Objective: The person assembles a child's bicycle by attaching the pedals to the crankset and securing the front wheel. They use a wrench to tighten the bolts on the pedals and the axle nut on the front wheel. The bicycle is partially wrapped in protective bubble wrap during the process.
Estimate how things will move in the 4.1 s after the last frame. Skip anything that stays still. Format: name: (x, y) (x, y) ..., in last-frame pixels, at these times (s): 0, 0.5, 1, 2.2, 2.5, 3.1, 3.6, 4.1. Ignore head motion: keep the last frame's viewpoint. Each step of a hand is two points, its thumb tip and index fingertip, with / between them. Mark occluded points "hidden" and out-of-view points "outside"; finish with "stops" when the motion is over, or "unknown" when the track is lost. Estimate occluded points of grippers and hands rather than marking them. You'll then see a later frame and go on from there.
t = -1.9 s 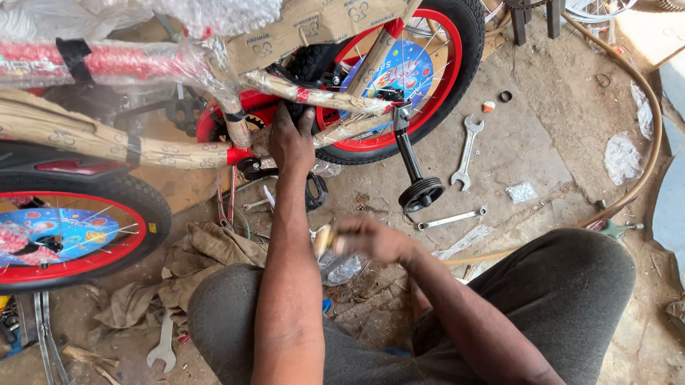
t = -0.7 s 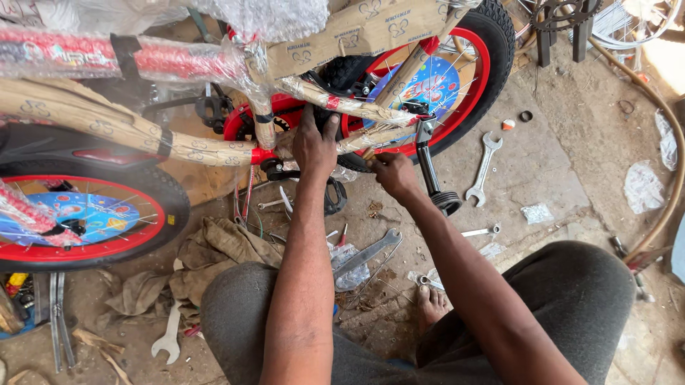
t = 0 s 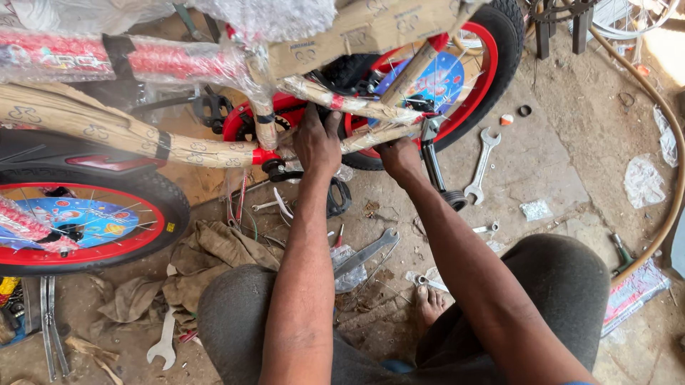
child's red bicycle in protective wrap: (260, 105) (259, 97) (277, 104) (381, 83) (372, 90) (355, 104) (354, 110) (350, 127)
tan air hose with brass nozzle: (680, 150) outside hidden outside outside outside outside outside
left hand: (337, 110)/(313, 96) (342, 101)/(321, 92) (361, 109)/(340, 103) (395, 114)/(381, 113) (386, 122)/(371, 122) (381, 134)/(363, 134) (373, 153)/(355, 153) (359, 163)/(349, 153)
right hand: (376, 142)/(383, 140) (375, 142)/(377, 139) (386, 145)/(388, 139) (416, 158)/(414, 155) (408, 165)/(408, 168) (388, 172)/(382, 171) (373, 186)/(372, 181) (373, 187)/(372, 187)

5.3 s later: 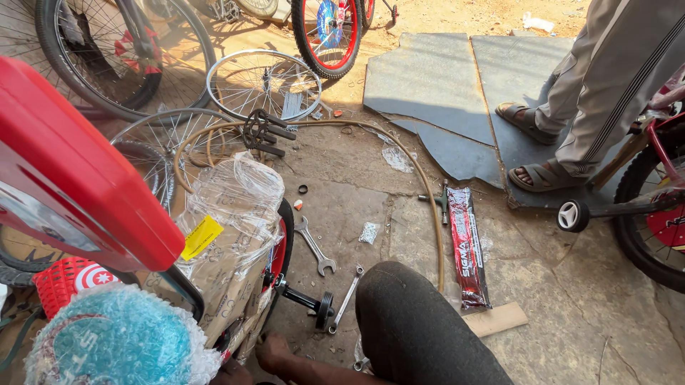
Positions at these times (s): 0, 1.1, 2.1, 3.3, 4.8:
child's red bicycle in protective wrap: (187, 326) (184, 334) (186, 360) (176, 382) (171, 377)
tan air hose with brass nozzle: (409, 154) (403, 161) (396, 187) (316, 256) (318, 258)
left hand: (220, 341)/(208, 345) (224, 346)/(211, 350) (236, 337)/(227, 338) (234, 332)/(224, 330) (235, 329)/(229, 336)
right hand: (258, 345)/(260, 344) (256, 330)/(252, 333) (268, 344)/(266, 344) (271, 321)/(275, 317) (311, 352)/(307, 352)

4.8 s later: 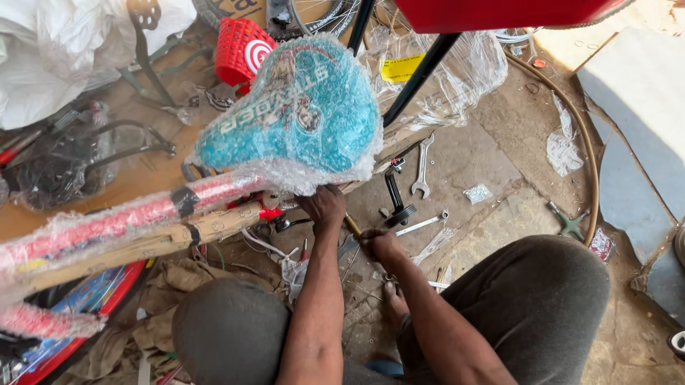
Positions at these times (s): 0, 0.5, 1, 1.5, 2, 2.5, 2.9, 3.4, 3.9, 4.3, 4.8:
child's red bicycle in protective wrap: (268, 184) (263, 187) (238, 205) (230, 194) (252, 190) (255, 193) (246, 197) (243, 201) (243, 203) (242, 203) (245, 198)
left hand: (328, 184)/(318, 187) (350, 201)/(333, 189) (302, 185)/(288, 165) (220, 189)/(202, 189) (214, 185)/(189, 181) (211, 179)/(185, 186) (212, 189)/(185, 203) (212, 192)/(183, 203) (214, 194)/(187, 201) stops
right hand: (365, 245)/(361, 243) (358, 229)/(354, 228) (344, 189)/(342, 190) (349, 180)/(356, 169) (351, 178)/(347, 174) (343, 184)/(343, 183) (345, 179)/(348, 173) (337, 176)/(342, 168) (347, 174)/(344, 167) (336, 183)/(333, 179) (347, 173)/(344, 168)

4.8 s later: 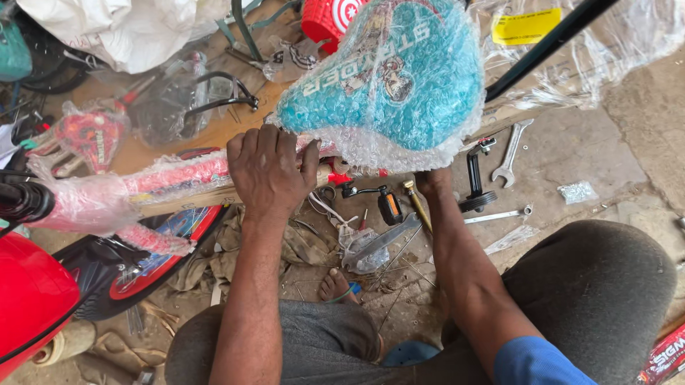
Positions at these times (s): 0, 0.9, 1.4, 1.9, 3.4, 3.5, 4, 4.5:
child's red bicycle in protective wrap: (330, 155) (333, 158) (340, 146) (315, 155) (325, 158) (325, 158) (333, 163) (335, 159)
slim silver ring wrench: (496, 216) (496, 216) (496, 216) (496, 216) (479, 154) (481, 156) (497, 154) (506, 152)
left hand: (313, 144)/(291, 145) (319, 145)/(297, 144) (237, 328)/(205, 273) (311, 169)/(257, 124) (461, 170)/(461, 144) (462, 160)/(459, 139) (456, 172)/(439, 160) (455, 172)/(441, 159)
right hand: (432, 146)/(429, 140) (461, 174)/(462, 172) (586, 99)/(564, 79) (501, 115)/(479, 114) (489, 155)/(488, 153) (490, 154)/(490, 154) (518, 152)/(539, 147) (527, 150)/(541, 148)

